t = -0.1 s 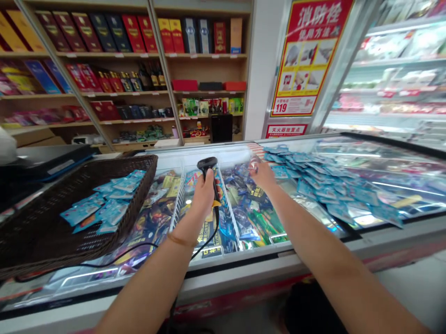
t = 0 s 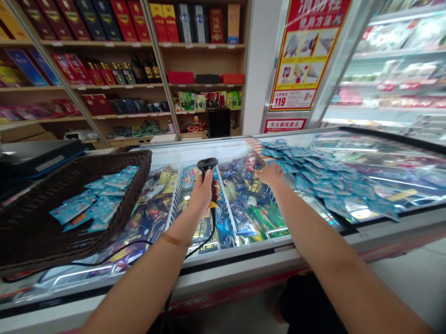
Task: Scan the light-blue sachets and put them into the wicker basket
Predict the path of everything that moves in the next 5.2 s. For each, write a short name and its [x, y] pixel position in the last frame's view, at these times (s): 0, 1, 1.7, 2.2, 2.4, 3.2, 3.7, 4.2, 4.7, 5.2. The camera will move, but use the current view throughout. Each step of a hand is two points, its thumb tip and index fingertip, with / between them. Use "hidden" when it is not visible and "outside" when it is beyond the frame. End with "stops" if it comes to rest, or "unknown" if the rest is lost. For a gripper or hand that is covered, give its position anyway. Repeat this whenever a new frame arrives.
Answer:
black and yellow barcode scanner: [208, 173] [221, 178] [235, 180] [238, 182] [237, 182] [99, 167] [163, 167] [209, 173] [208, 177] [210, 178]
light-blue sachet: hidden hidden [248, 152] [247, 153] [246, 154] [138, 158] hidden hidden hidden hidden
left hand: [214, 167]/[212, 178] [227, 178]/[226, 185] [239, 187]/[236, 196] [241, 188]/[238, 198] [242, 188]/[238, 198] [101, 157]/[117, 172] [168, 161]/[173, 173] [217, 172]/[213, 181] [215, 174]/[212, 185] [217, 175]/[214, 186]

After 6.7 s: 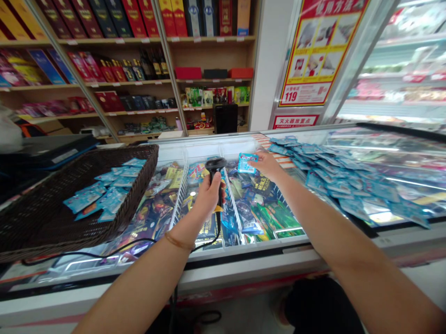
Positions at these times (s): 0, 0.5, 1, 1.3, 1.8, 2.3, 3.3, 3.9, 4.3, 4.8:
black and yellow barcode scanner: [216, 173] [236, 175] [241, 176] [239, 177] [239, 177] [238, 178] [75, 155] [154, 150] [204, 162] [206, 165]
light-blue sachet: [247, 163] [255, 151] [254, 148] [251, 149] [248, 149] [248, 150] [132, 156] hidden hidden hidden
left hand: [223, 169]/[220, 180] [240, 180]/[237, 190] [245, 185]/[241, 193] [244, 184]/[240, 193] [244, 184]/[240, 193] [242, 184]/[239, 194] [80, 150]/[91, 160] [157, 141]/[164, 154] [208, 157]/[209, 169] [211, 161]/[211, 173]
right hand: [246, 163]/[249, 161] [253, 148]/[256, 153] [254, 145]/[255, 151] [251, 148]/[252, 147] [248, 147]/[252, 149] [248, 148]/[252, 150] [140, 154]/[143, 149] [212, 156]/[209, 153] [267, 165]/[269, 160] [275, 173]/[287, 170]

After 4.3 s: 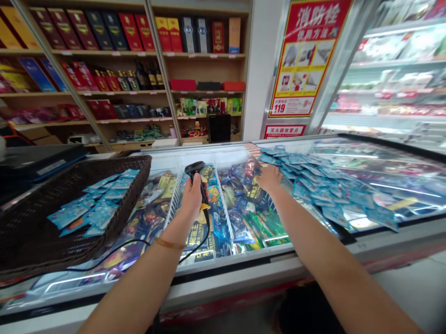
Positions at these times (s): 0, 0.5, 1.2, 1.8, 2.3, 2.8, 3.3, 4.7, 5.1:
black and yellow barcode scanner: [196, 174] [198, 177] [202, 180] [220, 183] [232, 187] [234, 188] [192, 170] [199, 180] [198, 182]
light-blue sachet: hidden hidden [248, 182] [248, 168] [246, 162] [245, 161] [228, 169] hidden hidden
left hand: [200, 170]/[201, 181] [202, 173]/[203, 184] [207, 174]/[207, 184] [221, 182]/[223, 190] [236, 192]/[232, 200] [237, 194]/[234, 201] [197, 163]/[198, 175] [205, 177]/[205, 187] [203, 180]/[203, 190]
right hand: [258, 175]/[259, 170] [265, 182]/[276, 179] [246, 181]/[254, 178] [242, 172]/[249, 164] [242, 162]/[246, 164] [242, 160]/[246, 164] [227, 167]/[231, 169] unknown

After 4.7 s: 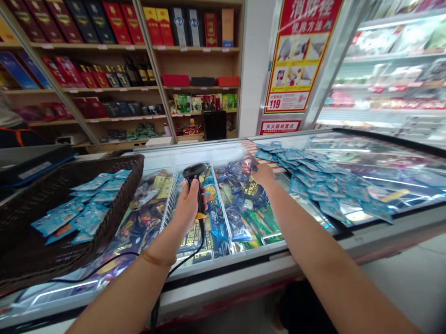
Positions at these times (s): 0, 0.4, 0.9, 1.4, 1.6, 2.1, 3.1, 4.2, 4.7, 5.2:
black and yellow barcode scanner: [194, 179] [193, 181] [193, 181] [194, 182] [196, 183] [211, 184] [223, 188] [80, 185] [183, 175] [184, 181]
light-blue sachet: hidden hidden hidden hidden [232, 178] [233, 164] hidden hidden hidden hidden
left hand: [200, 176]/[200, 186] [198, 178]/[199, 189] [199, 179]/[198, 189] [199, 180]/[199, 189] [200, 181]/[200, 190] [215, 186]/[214, 195] [228, 195]/[224, 202] [75, 177]/[96, 188] [185, 168]/[190, 178] [188, 176]/[191, 185]

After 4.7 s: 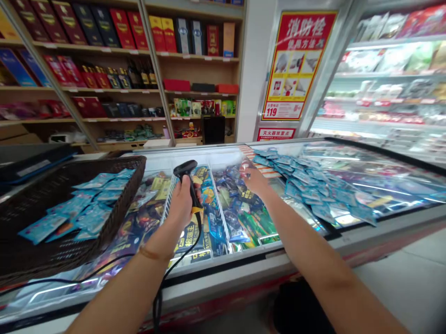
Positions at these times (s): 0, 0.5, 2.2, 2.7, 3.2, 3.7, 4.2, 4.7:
black and yellow barcode scanner: [186, 176] [188, 182] [209, 187] [211, 188] [210, 189] [112, 169] [74, 184] [189, 174]
light-blue sachet: hidden hidden [220, 163] [220, 161] [219, 162] [160, 165] hidden hidden
left hand: [189, 170]/[192, 180] [192, 178]/[193, 186] [213, 191]/[212, 200] [215, 193]/[214, 200] [215, 192]/[212, 199] [113, 158]/[124, 173] [72, 175]/[89, 185] [190, 167]/[195, 179]
right hand: [243, 178]/[242, 174] [247, 186]/[254, 179] [219, 161]/[222, 163] [219, 160]/[222, 162] [218, 160]/[221, 163] [167, 164]/[168, 162] [143, 172]/[143, 167] [234, 172]/[229, 169]

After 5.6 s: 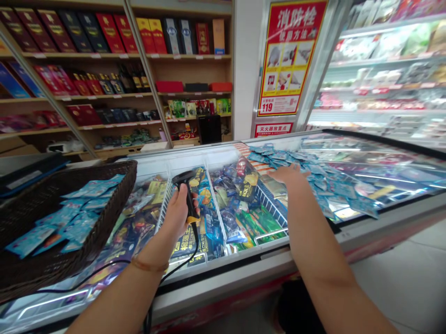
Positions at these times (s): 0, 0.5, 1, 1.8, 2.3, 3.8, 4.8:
black and yellow barcode scanner: [185, 186] [187, 186] [188, 187] [198, 186] [200, 186] [216, 190] [54, 191]
light-blue sachet: hidden hidden hidden [224, 165] [231, 165] [231, 159] [127, 169]
left hand: [187, 180]/[191, 192] [190, 181]/[194, 194] [191, 180]/[195, 193] [202, 187]/[204, 195] [204, 188]/[206, 195] [219, 198]/[219, 206] [48, 176]/[74, 191]
right hand: [266, 173]/[278, 170] [237, 179]/[247, 177] [227, 177]/[234, 176] [226, 174]/[228, 170] [232, 164]/[233, 164] [232, 158]/[241, 162] [137, 168]/[136, 165]

